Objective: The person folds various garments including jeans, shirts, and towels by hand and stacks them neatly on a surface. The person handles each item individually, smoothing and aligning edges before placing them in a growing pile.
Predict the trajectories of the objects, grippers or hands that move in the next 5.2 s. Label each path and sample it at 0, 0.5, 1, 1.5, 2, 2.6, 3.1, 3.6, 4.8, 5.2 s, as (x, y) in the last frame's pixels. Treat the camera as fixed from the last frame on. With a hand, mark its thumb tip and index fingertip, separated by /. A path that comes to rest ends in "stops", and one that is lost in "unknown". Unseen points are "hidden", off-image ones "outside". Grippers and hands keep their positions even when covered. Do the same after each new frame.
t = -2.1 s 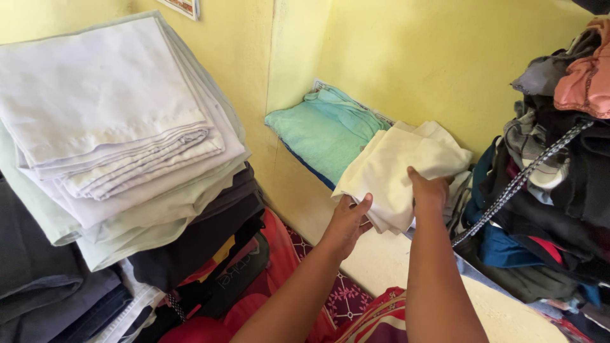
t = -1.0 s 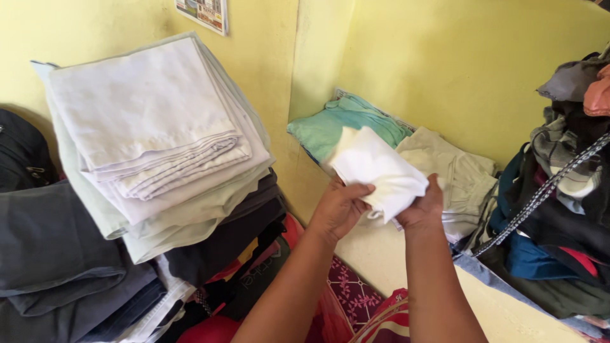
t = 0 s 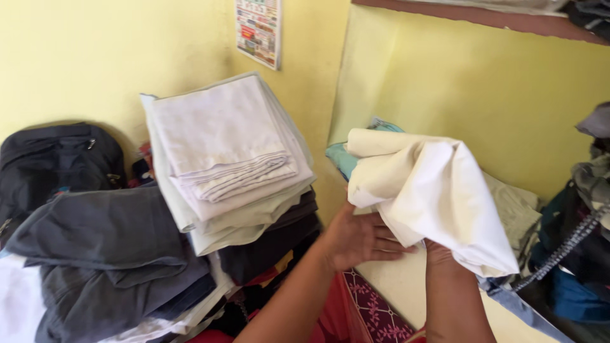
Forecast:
cream folded cloth: (429, 195) (378, 222) (434, 222) (397, 220) (369, 201) (350, 208) (371, 254) (419, 218) (205, 137) (205, 132)
left hand: (351, 182)/(405, 215) (368, 218)/(369, 182) (377, 220)/(365, 150) (393, 218)/(364, 176) (373, 191)/(335, 150) (349, 189)/(317, 155) (323, 184)/(315, 142) (445, 239)/(415, 205) (213, 173)/(186, 128) (191, 163)/(182, 126)
right hand: (447, 179)/(433, 151) (418, 197)/(400, 170) (439, 179)/(421, 155) (392, 184)/(370, 174) (390, 221)/(385, 190) (372, 216)/(356, 206) (400, 184)/(388, 184) (398, 158)/(378, 150) (240, 132)/(239, 111) (246, 106)/(226, 79)

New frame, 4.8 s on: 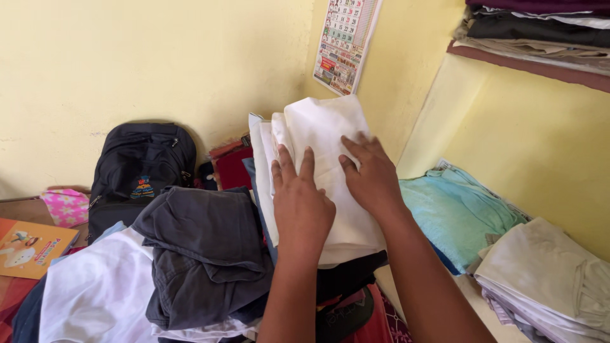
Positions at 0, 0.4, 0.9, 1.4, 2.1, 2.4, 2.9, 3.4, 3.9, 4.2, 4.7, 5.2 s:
cream folded cloth: (326, 162) (328, 157) (317, 145) (314, 148) (304, 153) stops
off-white folded shorts with pocket: (548, 272) (548, 272) (548, 272) (548, 272) (548, 272) (548, 272) (548, 272) (581, 269) (503, 266) (501, 267) (492, 237) (431, 212)
left hand: (320, 196)/(307, 149) (302, 182)/(303, 146) (318, 186)/(319, 151) (339, 195)/(335, 163) (487, 268)/(488, 235) (488, 280)/(492, 252) (509, 311)/(519, 286) (505, 306)/(508, 278) (489, 262)/(499, 268) (487, 272)/(490, 254) (483, 248)/(482, 221) (383, 207)/(370, 198)
right hand: (344, 158)/(346, 139) (355, 135)/(344, 108) (349, 154)/(341, 132) (355, 189)/(345, 164) (490, 268)/(490, 233) (497, 275)/(495, 247) (511, 292)/(514, 265) (606, 294)/(605, 283) (522, 292)/(508, 286) (572, 274)/(558, 270) (564, 263)/(520, 239) (481, 218)/(510, 181)

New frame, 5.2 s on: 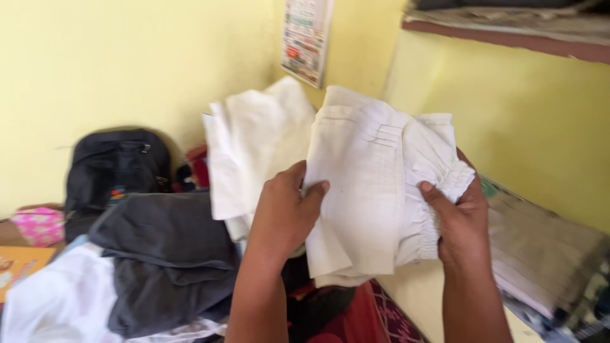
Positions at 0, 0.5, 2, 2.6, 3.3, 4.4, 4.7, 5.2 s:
off-white folded shorts with pocket: (376, 186) (278, 135) (249, 130) stops
beige striped folded garment: (539, 248) (539, 248) (539, 248) (539, 248) (531, 235) (458, 216) (457, 189) (330, 98)
left hand: (323, 184)/(314, 178) (245, 159)/(223, 141) (405, 206)/(391, 166) (464, 271)/(465, 239) (502, 249)/(484, 241) (430, 218)/(435, 187) (413, 212)/(414, 173) (257, 136)/(238, 108)
right hand: (421, 186)/(444, 148) (315, 113)/(332, 93) (426, 188)/(434, 171) (485, 253)/(513, 226) (536, 229)/(536, 224) (504, 211)/(468, 205) (471, 205)/(489, 183) (385, 67)/(401, 39)

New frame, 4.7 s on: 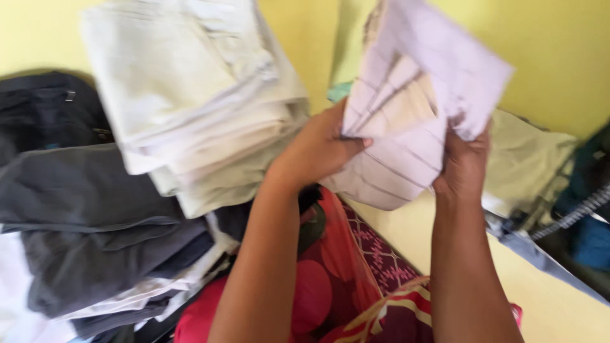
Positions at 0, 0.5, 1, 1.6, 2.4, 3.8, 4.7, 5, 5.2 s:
beige striped folded garment: (419, 105) outside (208, 60) (205, 57) (216, 61) stops
white elastic-waist garment: (524, 162) (524, 162) (524, 162) (524, 162) (524, 162) (536, 128) (549, 118) (558, 129) (566, 122)
left hand: (371, 140)/(371, 92) (126, 57)/(110, 23) (158, 91)/(102, 78) (174, 81)/(103, 53) (440, 174)/(433, 136) (452, 201)/(446, 177) (455, 142)/(452, 145) (449, 129)/(446, 129) (470, 126)/(468, 127)
right hand: (440, 124)/(461, 95) outside (244, 23)/outside (247, 24)/outside (465, 142)/(478, 129) (507, 141)/(514, 142) (561, 124)/(559, 128) (460, 168)/(491, 127) (507, 151)/(511, 125)

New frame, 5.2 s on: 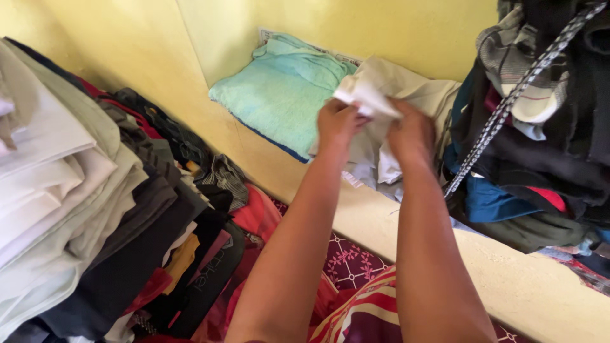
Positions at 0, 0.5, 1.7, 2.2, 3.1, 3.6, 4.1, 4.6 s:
white elastic-waist garment: (400, 100) (390, 101) (383, 131) (418, 126) (111, 225) outside outside outside
left hand: (356, 108)/(357, 108) (404, 159)/(391, 154) (342, 118)/(323, 102) (372, 146)/(391, 128) outside unknown
right hand: (393, 127)/(389, 98) (412, 112)/(407, 87) (334, 154)/(326, 131) (388, 127)/(374, 124) outside unknown

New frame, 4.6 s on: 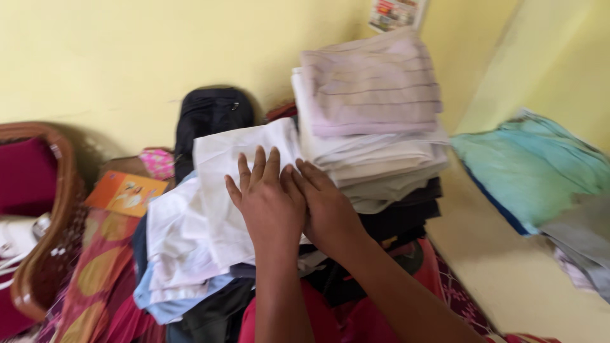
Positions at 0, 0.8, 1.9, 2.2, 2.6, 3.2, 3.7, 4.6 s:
grey folded garment: (581, 233) (581, 233) outside outside outside outside outside outside
left hand: (288, 169)/(276, 151) (560, 243)/(572, 212) (596, 240)/(595, 242) (598, 233)/(599, 233) (592, 218)/(592, 216) (570, 227)/(570, 224) (570, 239)/(571, 241) (599, 197)/outside
right hand: (299, 199)/(293, 167) (570, 227)/outside outside outside outside outside outside outside

